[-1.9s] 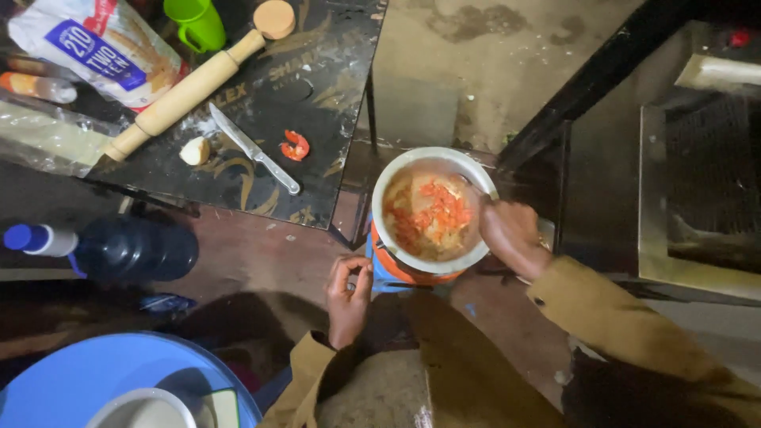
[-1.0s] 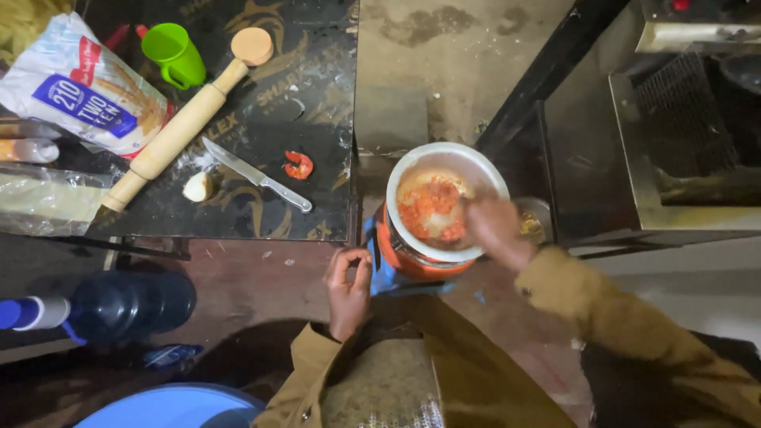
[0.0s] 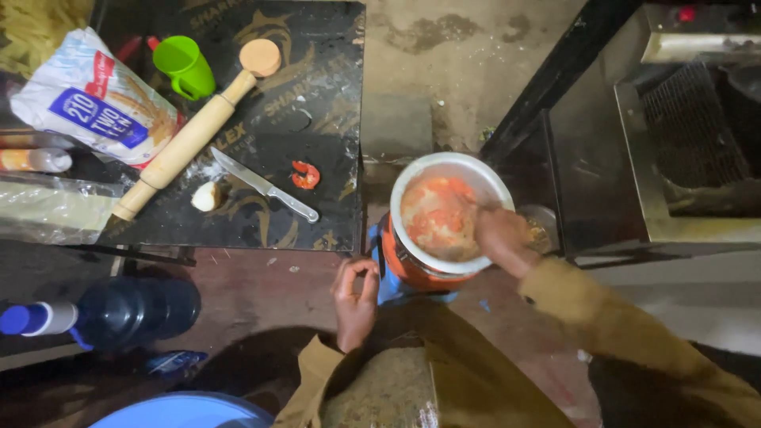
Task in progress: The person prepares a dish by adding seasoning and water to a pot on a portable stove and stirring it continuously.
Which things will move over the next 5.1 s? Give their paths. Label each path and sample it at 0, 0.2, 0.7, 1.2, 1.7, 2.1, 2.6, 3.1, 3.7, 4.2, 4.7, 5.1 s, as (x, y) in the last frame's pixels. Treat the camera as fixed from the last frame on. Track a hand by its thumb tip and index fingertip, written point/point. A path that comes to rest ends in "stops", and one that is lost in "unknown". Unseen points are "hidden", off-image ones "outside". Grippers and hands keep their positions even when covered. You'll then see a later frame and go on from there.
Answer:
metal spoon: (461, 208) (480, 205) (487, 206) (463, 221) (456, 230) (450, 219) (451, 223) (462, 222) (461, 229) (466, 235) (471, 219) (473, 242)
right hand: (485, 225)/(491, 236) (497, 239)/(501, 250) (503, 223)/(508, 225) (485, 252)/(486, 252) (480, 248)/(481, 253) (479, 247)/(472, 240) (479, 251)/(473, 240) (484, 253)/(496, 263) (476, 252)/(483, 257) (485, 261)/(491, 271) (483, 236)/(497, 255) (487, 256)/(502, 270)

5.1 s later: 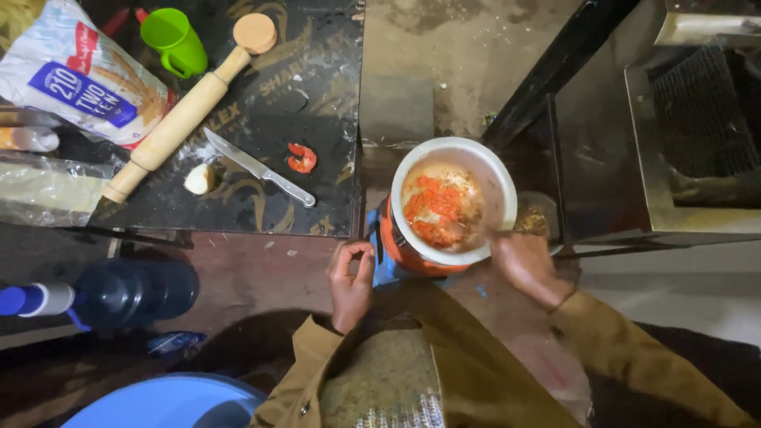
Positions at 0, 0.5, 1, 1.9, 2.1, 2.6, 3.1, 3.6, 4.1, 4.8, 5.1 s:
metal spoon: (473, 229) (481, 210) (470, 205) (482, 211) (446, 232) (455, 203) (450, 233) (441, 223) hidden hidden hidden
left hand: (368, 250)/(371, 250) (371, 250)/(373, 249) (370, 251)/(373, 249) (373, 253)/(374, 252) (373, 252)/(374, 251) (375, 252)/(377, 251) (365, 248)/(366, 248) (351, 246)/(351, 243) (322, 312)/(341, 316) outside/(318, 418) outside
right hand: (487, 244)/(502, 259) (504, 237)/(510, 249) (483, 221)/(489, 230) (506, 230)/(512, 239) (461, 240)/(464, 256) (481, 218)/(486, 220) (465, 243)/(470, 257) (441, 242)/(448, 238) (349, 324)/(377, 344) (309, 395)/(310, 425) outside

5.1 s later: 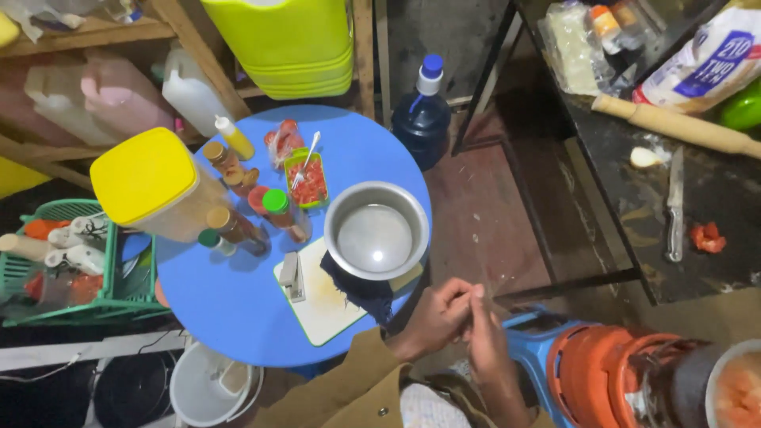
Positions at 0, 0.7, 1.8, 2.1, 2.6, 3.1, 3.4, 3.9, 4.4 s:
yellow plastic mug: outside outside outside (443, 51) (402, 116) (404, 114) (396, 126) (403, 127) (404, 110)
left hand: (479, 291)/(477, 306) (556, 231)/(550, 241) outside (452, 67)/(449, 76) (408, 130)/(411, 135) (409, 129)/(410, 129) (404, 139)/(402, 139) (407, 141)/(406, 144) (405, 126)/(401, 130)
right hand: (481, 288)/(452, 304) (610, 262)/(561, 267) unknown

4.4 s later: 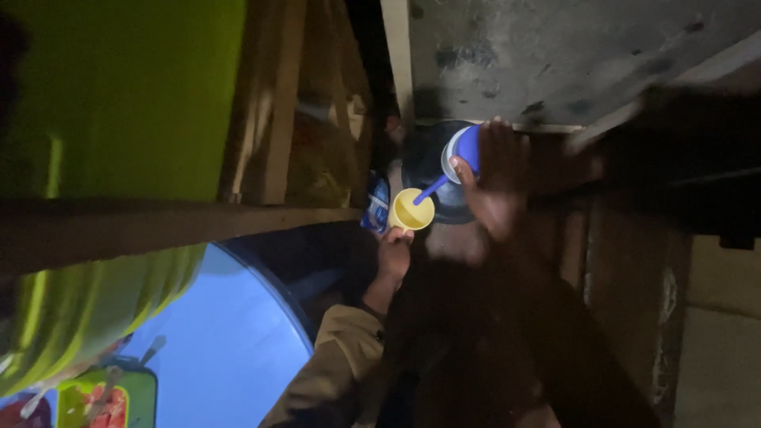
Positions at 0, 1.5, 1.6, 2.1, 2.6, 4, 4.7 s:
yellow plastic mug: (411, 209) (411, 273) (434, 317) hidden hidden hidden hidden
left hand: (407, 234)/(396, 244) (413, 259)/(414, 270) (425, 286)/(427, 294) unknown

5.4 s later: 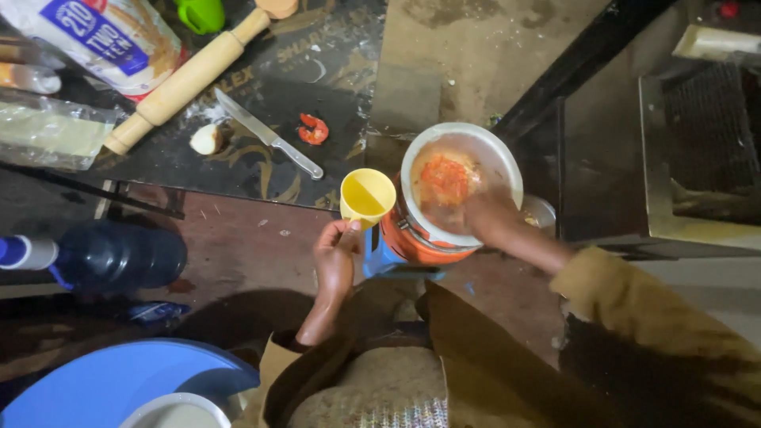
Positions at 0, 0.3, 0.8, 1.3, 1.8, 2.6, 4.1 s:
metal spoon: (452, 214) (456, 226) (449, 212) (450, 196) (470, 187) (473, 211) (473, 211)
yellow plastic mug: (367, 196) (379, 190) (381, 187) (385, 198) (359, 203) (254, 161) (256, 152)
seasoning shaker with orange cap: (26, 78) (26, 78) (26, 78) (26, 78) (26, 78) (26, 78) outside
left hand: (358, 223)/(361, 229) (368, 215)/(371, 223) (375, 214)/(376, 226) (369, 222)/(372, 231) (347, 233)/(351, 239) (271, 181)/(272, 182) (12, 54)/(50, 84)
right hand: (460, 224)/(465, 225) (458, 229)/(479, 217) (450, 211)/(459, 216) (468, 204)/(470, 208) (485, 201)/(491, 206) (359, 239)/(349, 229) (282, 207)/(284, 205)

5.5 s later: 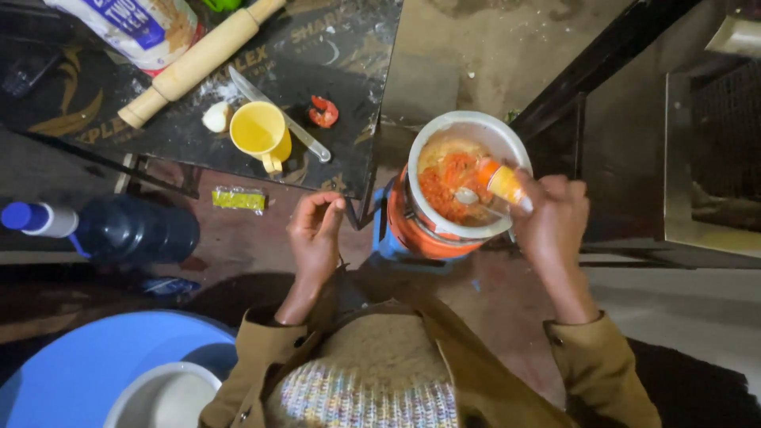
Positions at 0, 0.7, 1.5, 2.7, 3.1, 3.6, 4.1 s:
metal spoon: (478, 203) (478, 203) (478, 203) (487, 178) (486, 165) (480, 212) (455, 197)
seasoning shaker with orange cap: (505, 184) (502, 177) (488, 172) (340, 208) (358, 207) stops
left hand: (342, 198)/(338, 196) (348, 192)/(345, 189) (383, 210)/(377, 190) (363, 226)/(341, 200) (379, 232)/(360, 199) (380, 234)/(364, 202) (374, 230)/(357, 199)
right hand: (514, 198)/(527, 165) (502, 201)/(522, 168) (467, 202)/(493, 172) (504, 196)/(515, 196) (504, 181)/(510, 183) (480, 220)/(493, 226) (469, 208)/(468, 208)

